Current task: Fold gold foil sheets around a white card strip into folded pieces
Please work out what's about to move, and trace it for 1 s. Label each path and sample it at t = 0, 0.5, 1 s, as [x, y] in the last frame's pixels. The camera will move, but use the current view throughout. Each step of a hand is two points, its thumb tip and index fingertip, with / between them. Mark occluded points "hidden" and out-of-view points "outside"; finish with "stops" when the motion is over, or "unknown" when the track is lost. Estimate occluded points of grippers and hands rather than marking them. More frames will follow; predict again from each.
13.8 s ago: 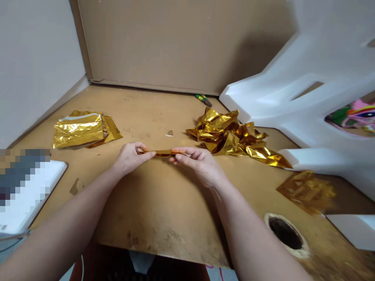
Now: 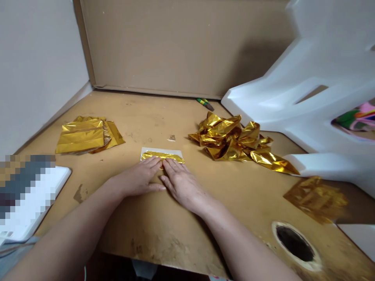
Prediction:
left hand: [164, 187]/[165, 163] [144, 157]/[145, 148] [142, 158]/[146, 148]
right hand: [160, 175]/[159, 161] [185, 160]/[179, 155] [181, 160]/[175, 158]

